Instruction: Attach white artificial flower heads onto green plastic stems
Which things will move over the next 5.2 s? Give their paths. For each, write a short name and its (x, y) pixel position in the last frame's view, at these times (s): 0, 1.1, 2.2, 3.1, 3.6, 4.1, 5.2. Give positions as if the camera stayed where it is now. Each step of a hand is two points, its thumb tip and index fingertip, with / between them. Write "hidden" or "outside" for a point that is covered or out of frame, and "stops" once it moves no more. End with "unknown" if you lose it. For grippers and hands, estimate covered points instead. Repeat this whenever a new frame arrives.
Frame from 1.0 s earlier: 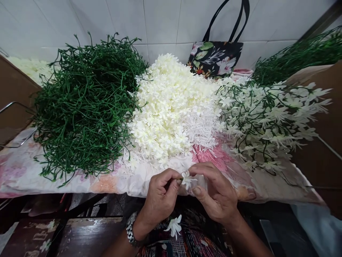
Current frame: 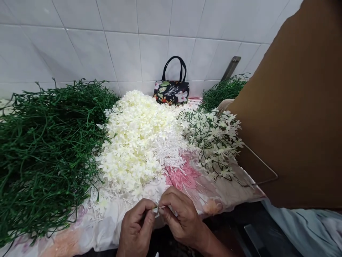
green stem with white flowers: (156, 221) (156, 232) (150, 232) (155, 232) (235, 145) hidden hidden
left hand: (155, 208)/(157, 218) (157, 209)/(158, 219) (151, 203)/(154, 214) (148, 211)/(158, 221) unknown
right hand: (162, 207)/(160, 213) (165, 205)/(163, 212) (159, 202)/(156, 206) (159, 204)/(159, 212) (233, 134)/(230, 137) (222, 156)/(215, 153) (158, 176)/(157, 179)

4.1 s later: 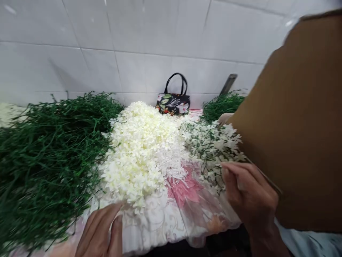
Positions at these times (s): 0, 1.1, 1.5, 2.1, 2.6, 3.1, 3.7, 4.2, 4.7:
white flower head: hidden (160, 191) (159, 212) (165, 215) (159, 217) (157, 227) (153, 236) (152, 235) (152, 239)
right hand: (225, 170)/(218, 166) (161, 189)/(161, 191) (159, 210)/(158, 210) (167, 210)/(168, 219) (161, 214)/(165, 227) (161, 224)/(162, 232) (156, 234)/(158, 240) (155, 232)/(155, 238) (158, 226)/(160, 239)

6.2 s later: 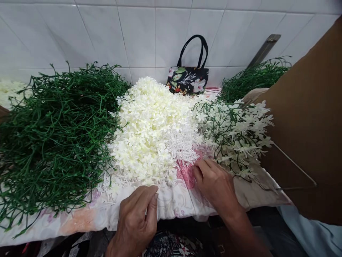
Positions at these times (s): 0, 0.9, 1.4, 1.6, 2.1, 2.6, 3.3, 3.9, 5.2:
white flower head: hidden hidden hidden (171, 179) (169, 182) (166, 187) (165, 193) (164, 188) (167, 193)
left hand: (153, 194)/(160, 193) (162, 183)/(174, 178) (160, 180)/(167, 187) (159, 182)/(167, 185) (158, 188)/(165, 191) (155, 193)/(161, 203) (158, 194)/(160, 200) (158, 191)/(161, 193) (160, 198)/(166, 205)
right hand: (198, 167)/(198, 174) (202, 178)/(202, 185) (198, 183)/(196, 188) (186, 185)/(183, 189) (177, 183)/(172, 190) (177, 183)/(174, 190) (179, 197)/(177, 199) (173, 194)/(169, 197) (174, 195)/(170, 202)

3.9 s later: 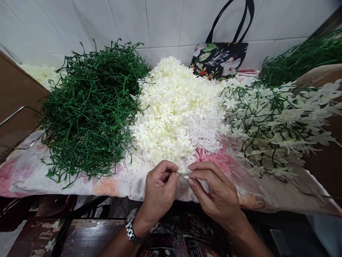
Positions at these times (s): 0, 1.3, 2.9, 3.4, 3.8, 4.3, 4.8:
white flower head: (183, 171) (186, 175) hidden hidden hidden (196, 184) (186, 194)
green plastic stem: hidden hidden hidden hidden (108, 161) (169, 199) (179, 196)
left hand: (176, 173)/(179, 175) (178, 179)/(184, 186) (131, 175)/(141, 176) (117, 148)/(125, 153) (103, 156)/(103, 164) (163, 186)/(163, 193) (176, 191)/(179, 196)

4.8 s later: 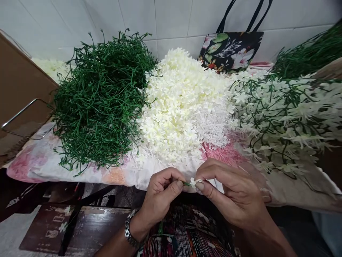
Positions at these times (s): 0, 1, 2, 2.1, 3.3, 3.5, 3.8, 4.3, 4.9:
white flower head: (193, 183) (190, 175) (186, 175) (186, 175) (189, 179) (188, 179) (190, 179) (192, 181) (188, 186)
green plastic stem: (186, 186) (186, 179) (184, 186) (185, 187) (183, 202) (183, 201) (183, 204) (184, 194) (184, 192)
left hand: (184, 180)/(186, 185) (186, 174)/(187, 184) (183, 176)/(183, 187) (184, 177)/(184, 186) (184, 176)/(187, 187) (184, 176)/(186, 186) (184, 177)/(187, 188) (185, 178)/(187, 189) (185, 180)/(189, 193)
right hand: (198, 181)/(198, 187) (198, 174)/(194, 181) (194, 172)/(187, 181) (194, 174)/(188, 182) (193, 177)/(191, 182) (192, 176)/(191, 183) (193, 176)/(192, 184) (192, 178)/(192, 175) (189, 181)/(192, 185)

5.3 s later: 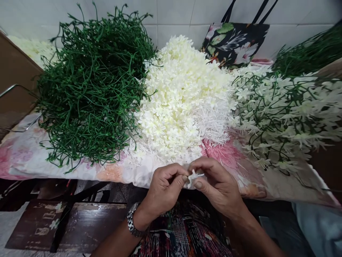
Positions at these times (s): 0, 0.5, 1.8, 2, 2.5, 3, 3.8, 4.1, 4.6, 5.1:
white flower head: (193, 177) (194, 178) hidden hidden (165, 184) (165, 171) (176, 165) (176, 166) (173, 171) (187, 190)
green plastic stem: (185, 187) (186, 194) (169, 161) (182, 174) (177, 184) (177, 167) (187, 165) (188, 165) (185, 165) (194, 175)
left hand: (186, 174)/(188, 184) (185, 176)/(192, 184) (170, 160)/(176, 159) (173, 164)/(174, 163) (180, 179)/(189, 188) (182, 165)/(184, 169) (193, 165)/(189, 171) (195, 164)/(192, 170) (188, 164)/(191, 168) (191, 176)/(202, 179)
right hand: (195, 177)/(194, 169) (200, 178)/(195, 181) (189, 202)/(185, 185) (193, 186)/(185, 190) (194, 196)/(182, 198) (205, 149)/(200, 157) (226, 139)/(220, 145) (225, 146)/(220, 154) (207, 169)/(204, 175) (208, 170)/(204, 174)

